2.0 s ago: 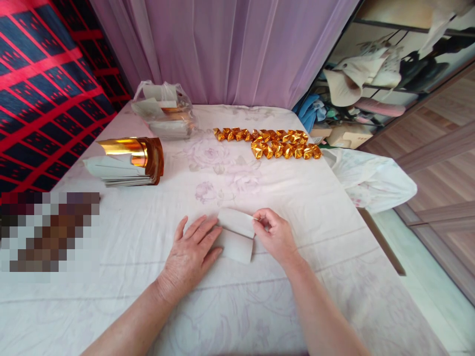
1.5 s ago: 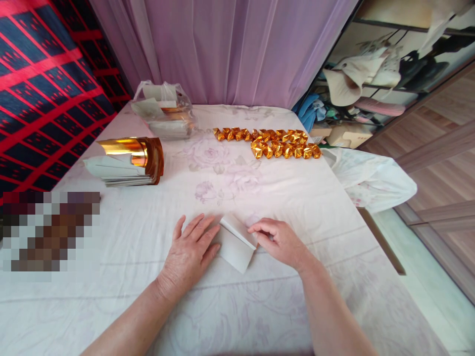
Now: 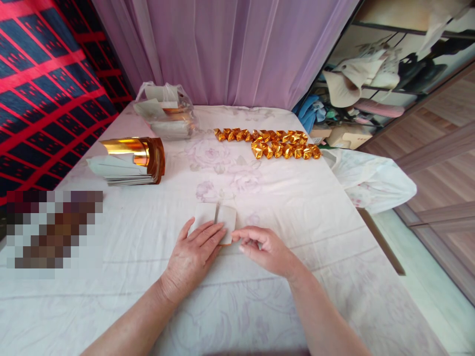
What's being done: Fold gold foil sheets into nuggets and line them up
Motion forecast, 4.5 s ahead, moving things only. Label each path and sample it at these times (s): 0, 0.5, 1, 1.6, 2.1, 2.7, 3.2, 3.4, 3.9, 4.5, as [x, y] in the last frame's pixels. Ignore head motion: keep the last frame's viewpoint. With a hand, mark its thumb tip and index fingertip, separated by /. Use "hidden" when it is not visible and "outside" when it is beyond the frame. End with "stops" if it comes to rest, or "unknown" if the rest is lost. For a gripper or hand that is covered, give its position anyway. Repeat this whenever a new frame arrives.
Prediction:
left hand: [218, 243]/[227, 231] [216, 245]/[229, 234] [212, 244]/[227, 233] [195, 241]/[217, 233] [213, 256]/[218, 236] [213, 248]/[218, 239] [209, 238]/[211, 238] [209, 236]/[211, 233] [205, 233]/[217, 221] [207, 234]/[215, 224]
right hand: [241, 246]/[228, 239] [243, 226]/[232, 214] [241, 229]/[231, 224] [234, 240]/[223, 238] [236, 239]/[226, 235] [232, 242]/[226, 239] [233, 233]/[229, 231] [233, 229]/[232, 230] [233, 226]/[231, 226] [237, 229]/[232, 222]

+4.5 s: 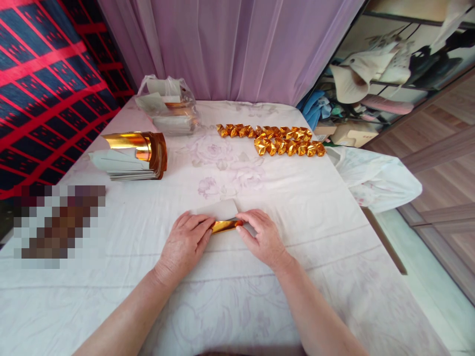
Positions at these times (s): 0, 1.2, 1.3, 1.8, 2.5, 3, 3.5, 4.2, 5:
left hand: [209, 230]/[217, 220] [211, 231]/[217, 221] [211, 231]/[217, 221] [212, 231]/[216, 218] [229, 245]/[227, 221] [228, 245]/[226, 219] [226, 245]/[224, 215] [225, 246]/[225, 217] [223, 247]/[223, 223]
right hand: [240, 225]/[234, 218] [245, 212]/[238, 210] [244, 215]/[238, 210] [240, 215]/[236, 208] [240, 214]/[236, 205] [242, 215]/[235, 205] [239, 216]/[234, 204] stops

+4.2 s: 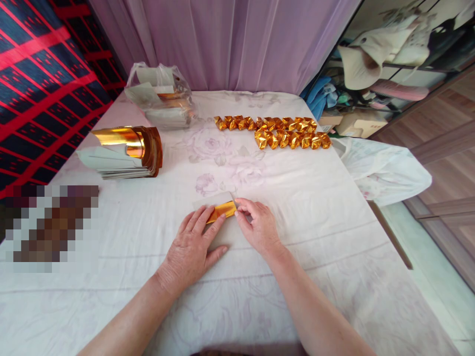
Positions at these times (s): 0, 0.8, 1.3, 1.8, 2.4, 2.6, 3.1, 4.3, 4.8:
right hand: [239, 212]/[233, 201] [237, 212]/[234, 205] [238, 213]/[234, 204] [239, 213]/[235, 206] [240, 216]/[230, 209] [240, 216]/[231, 209] [235, 215]/[233, 208] [241, 213]/[233, 206] [233, 217]/[223, 214]

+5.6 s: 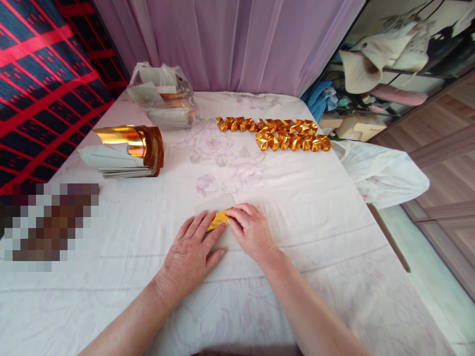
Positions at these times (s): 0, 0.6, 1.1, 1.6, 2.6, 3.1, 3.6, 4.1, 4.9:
left hand: [222, 247]/[223, 225] [212, 250]/[214, 228] [203, 251]/[208, 231] [201, 245]/[208, 232] [202, 242]/[209, 230] [202, 242]/[209, 230] [202, 242]/[209, 229] [202, 242]/[209, 229] [219, 241]/[220, 223]
right hand: [231, 218]/[224, 215] [230, 218]/[224, 214] [231, 218]/[226, 219] [231, 218]/[227, 221] [218, 221]/[215, 225] [229, 220]/[222, 222] [241, 222]/[226, 220] [235, 223]/[226, 213] [223, 247]/[226, 217]

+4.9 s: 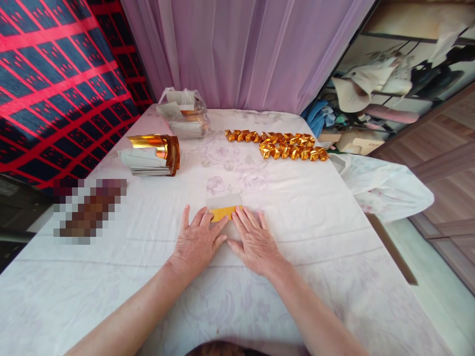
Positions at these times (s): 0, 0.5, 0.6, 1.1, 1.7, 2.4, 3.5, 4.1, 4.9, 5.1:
left hand: [224, 233]/[226, 218] [222, 238]/[220, 222] [220, 241]/[217, 223] [214, 233]/[216, 219] [228, 229]/[228, 210] [219, 235]/[216, 212] [216, 233]/[216, 213] [222, 226]/[227, 210] [218, 234]/[219, 214] [218, 234]/[220, 214]

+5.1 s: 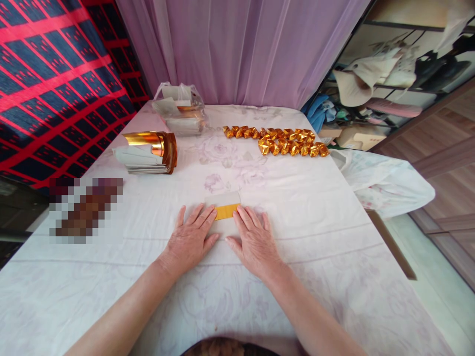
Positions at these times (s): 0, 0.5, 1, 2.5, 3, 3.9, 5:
left hand: [216, 232]/[218, 212] [215, 233]/[218, 217] [215, 233]/[223, 225] [220, 229]/[221, 224] [217, 227]/[219, 227] [216, 225]/[217, 227] [214, 223]/[215, 227]
right hand: [229, 234]/[232, 213] [231, 231]/[235, 212] [232, 230]/[236, 211] [228, 229]/[221, 223] [229, 227]/[223, 228] [229, 223]/[230, 226] [229, 222]/[230, 225]

